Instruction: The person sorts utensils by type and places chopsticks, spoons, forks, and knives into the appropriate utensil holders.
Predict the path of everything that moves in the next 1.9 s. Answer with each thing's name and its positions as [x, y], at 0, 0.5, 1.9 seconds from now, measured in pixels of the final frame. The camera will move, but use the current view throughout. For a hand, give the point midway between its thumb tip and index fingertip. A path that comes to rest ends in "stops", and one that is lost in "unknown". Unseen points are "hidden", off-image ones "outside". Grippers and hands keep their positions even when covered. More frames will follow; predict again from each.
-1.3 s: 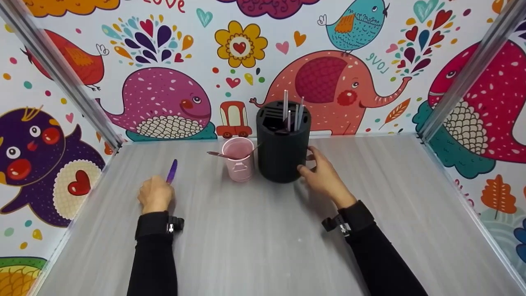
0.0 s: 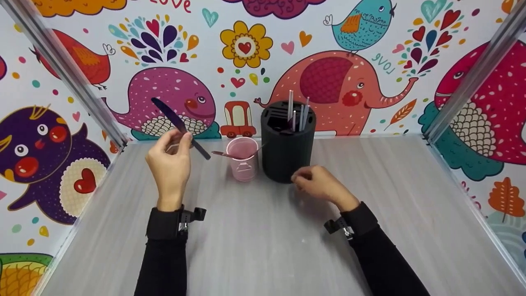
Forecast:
purple table knife: [182, 128] [210, 124] [247, 143]
left hand: [189, 136] [217, 132] [247, 148]
right hand: [294, 185] [280, 194] [277, 198]

